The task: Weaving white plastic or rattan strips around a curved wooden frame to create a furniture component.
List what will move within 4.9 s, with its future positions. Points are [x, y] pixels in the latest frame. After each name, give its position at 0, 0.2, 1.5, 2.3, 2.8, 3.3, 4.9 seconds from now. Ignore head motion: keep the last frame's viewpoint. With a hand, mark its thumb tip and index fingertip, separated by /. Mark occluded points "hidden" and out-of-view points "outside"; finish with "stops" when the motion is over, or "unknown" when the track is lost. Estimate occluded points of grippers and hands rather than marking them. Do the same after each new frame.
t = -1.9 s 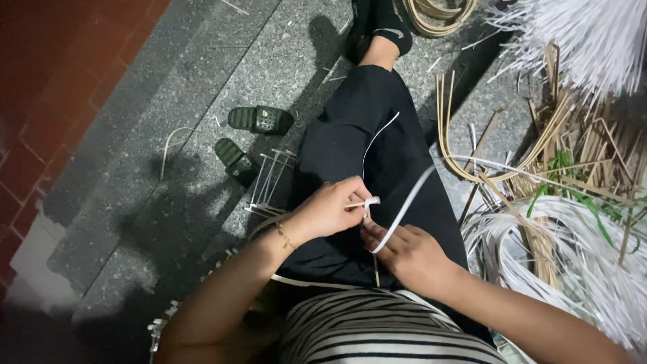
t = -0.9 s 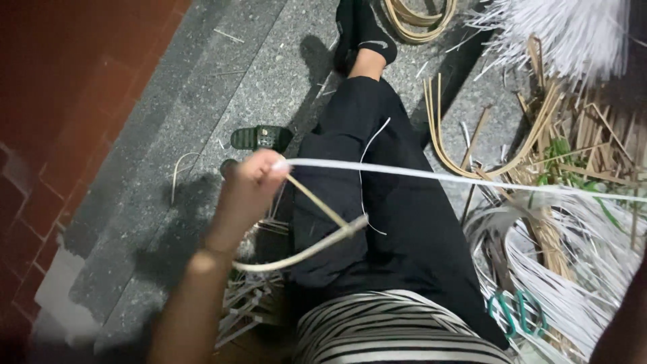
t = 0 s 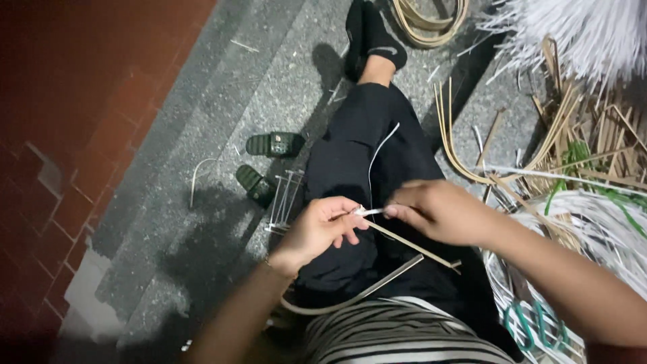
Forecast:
curved wooden frame with crossbar: [402, 241] [397, 222] [402, 256] [402, 241] [407, 256] [413, 260] [412, 252]
long white wrapping strip: [376, 211] [432, 234] [370, 220] [364, 254] [376, 199] [378, 227] [418, 239]
left hand: [357, 215]/[364, 215] [354, 209]/[362, 204] [356, 229]/[349, 226] [355, 223]/[351, 221] [360, 239]/[357, 235] [364, 237]/[364, 234] [362, 238]/[354, 236]
right hand: [389, 220]/[383, 201] [370, 269]/[366, 263] [381, 219]/[387, 225] [375, 279]/[363, 284] [388, 185]/[384, 183] [390, 212]/[387, 207] [466, 234]/[450, 217]

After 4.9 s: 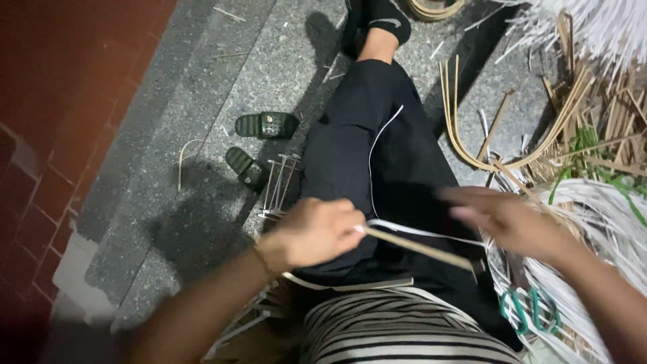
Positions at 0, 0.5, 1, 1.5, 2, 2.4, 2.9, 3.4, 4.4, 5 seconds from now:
curved wooden frame with crossbar: [412, 246] [410, 228] [402, 237] [398, 239] [410, 280] [414, 239] [410, 239] [406, 237] [404, 268] [386, 235]
long white wrapping strip: [420, 232] [377, 249] [375, 252] [386, 204] [415, 197] [377, 259] [376, 263] [372, 257] [386, 238] [379, 251]
left hand: [360, 230]/[351, 228] [367, 224]/[362, 222] [369, 223]/[359, 223] [363, 229]/[356, 225] [373, 255]/[365, 248] [368, 226]/[362, 227] [364, 232]/[360, 230] [364, 231]/[358, 230] [372, 259]/[365, 253] [368, 239]/[357, 236]
right hand: [467, 221]/[451, 202] [390, 275]/[390, 272] [391, 278]/[381, 273] [403, 200]/[397, 198] [400, 228]/[387, 220] [390, 282]/[392, 286] [398, 301]/[380, 292] [396, 289]/[379, 276] [394, 240]/[401, 243] [403, 265]/[388, 261]

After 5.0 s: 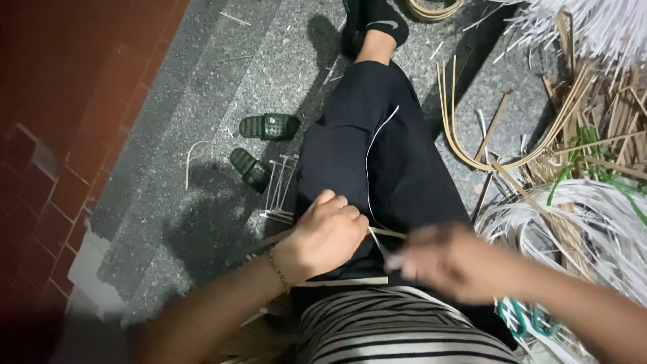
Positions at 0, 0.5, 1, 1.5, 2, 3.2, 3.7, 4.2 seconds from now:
curved wooden frame with crossbar: [388, 233] [397, 234] [397, 241] [394, 245] [394, 271] [394, 255] [391, 259] [388, 254]
long white wrapping strip: [380, 248] [376, 257] [377, 263] [380, 258] [384, 243] [382, 260] [389, 237] [390, 217]
left hand: [371, 236]/[360, 234] [368, 232]/[357, 233] [371, 237]/[364, 234] [371, 243]/[362, 242] [377, 265]/[365, 259] [379, 250]/[370, 248] [379, 257]/[373, 254] [380, 252]/[372, 249]
right hand: [403, 262]/[390, 258] [399, 281]/[392, 279] [392, 287]/[382, 284] [391, 274]/[388, 276] [395, 248]/[398, 255] [393, 271]/[390, 278] [398, 238]/[395, 245] [409, 220]/[403, 220]

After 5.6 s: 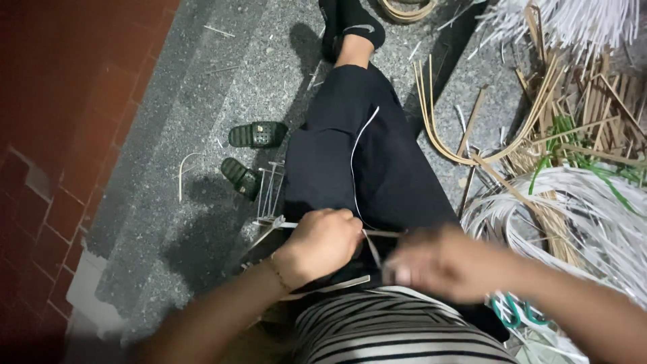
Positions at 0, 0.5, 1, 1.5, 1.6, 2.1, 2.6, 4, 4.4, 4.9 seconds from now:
curved wooden frame with crossbar: [366, 232] [355, 260] [355, 243] [344, 240] [339, 234] [343, 241] [341, 247] [334, 254] [333, 243] [331, 236]
long white wrapping strip: [375, 254] [425, 267] [379, 228] [381, 228] [374, 259] [377, 263] [383, 242] [389, 267] [388, 255] [386, 254]
left hand: [362, 238]/[356, 236] [373, 272]/[363, 263] [372, 254]/[365, 251] [370, 254]/[360, 248] [367, 245]/[358, 243] [371, 251]/[367, 248] [374, 264]/[364, 258] [382, 279]/[371, 271] [382, 258]/[377, 253] [385, 263]/[380, 257]
right hand: [400, 271]/[394, 272] [384, 258]/[390, 280] [390, 229]/[387, 234] [399, 228]/[399, 235] [399, 274]/[385, 278] [395, 280]/[387, 284] [394, 256]/[407, 264] [395, 260]/[398, 272] [400, 264]/[391, 267] [399, 246]/[387, 246]

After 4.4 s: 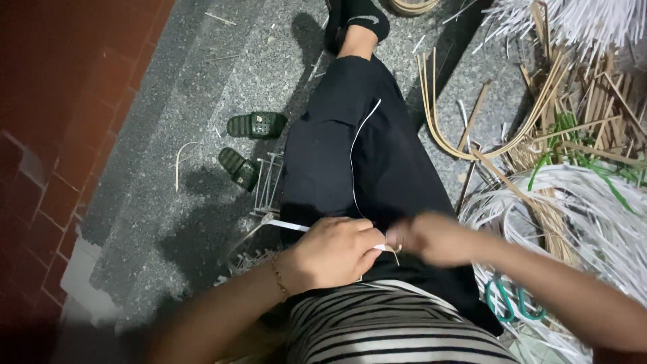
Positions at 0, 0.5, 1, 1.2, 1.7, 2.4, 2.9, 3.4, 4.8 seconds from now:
curved wooden frame with crossbar: [332, 236] [329, 229] [323, 215] [320, 208] [285, 168] [283, 184] [306, 161] [362, 245] [367, 244]
long white wrapping strip: [386, 248] [385, 247] [389, 237] [387, 211] [310, 120] [317, 119] [306, 175] [339, 149] [327, 260]
left hand: [380, 251]/[376, 246] [384, 256]/[378, 250] [381, 231]/[375, 227] [379, 227]/[374, 222] [344, 165]/[348, 161] [341, 192]/[346, 186] [347, 202]/[346, 194] [356, 209]/[361, 216] [360, 204]/[362, 198]
right hand: [399, 257]/[389, 260] [398, 239]/[386, 239] [407, 253]/[403, 254] [401, 206]/[396, 199] [336, 275]/[328, 254] [357, 212]/[344, 202] [359, 202]/[353, 193] [361, 193]/[354, 182] [379, 215]/[375, 215]

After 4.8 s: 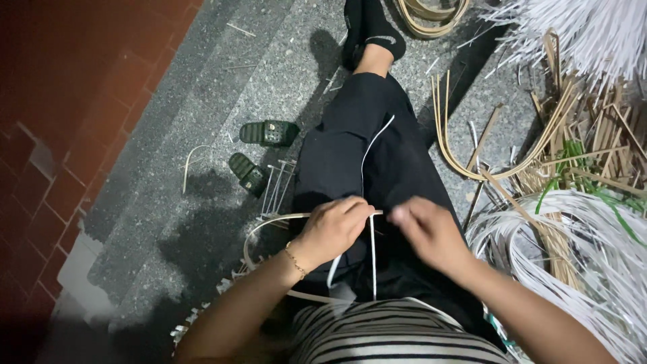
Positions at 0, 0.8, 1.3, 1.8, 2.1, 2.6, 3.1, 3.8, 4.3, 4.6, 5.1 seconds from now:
long white wrapping strip: [334, 270] [361, 288] [377, 179] [386, 270] [371, 189] [388, 172] [382, 208] [368, 203] [377, 203] [379, 205] [378, 249]
left hand: [368, 217]/[371, 211] [382, 227]/[374, 218] [381, 234]/[379, 229] [377, 227]/[373, 221] [380, 229]/[377, 223] [367, 208]/[360, 204] [365, 215]/[359, 212] [355, 218]/[359, 214] [365, 221]/[361, 219] [367, 223]/[366, 218] [359, 235]/[367, 226]
right hand: [386, 229]/[381, 229] [403, 255]/[390, 245] [378, 204]/[382, 215] [402, 256]/[383, 240] [380, 200]/[374, 211] [403, 196]/[398, 189] [374, 222]/[369, 222] [367, 227]/[369, 208] [378, 210]/[377, 217] [367, 199]/[367, 200] [368, 237]/[358, 228]

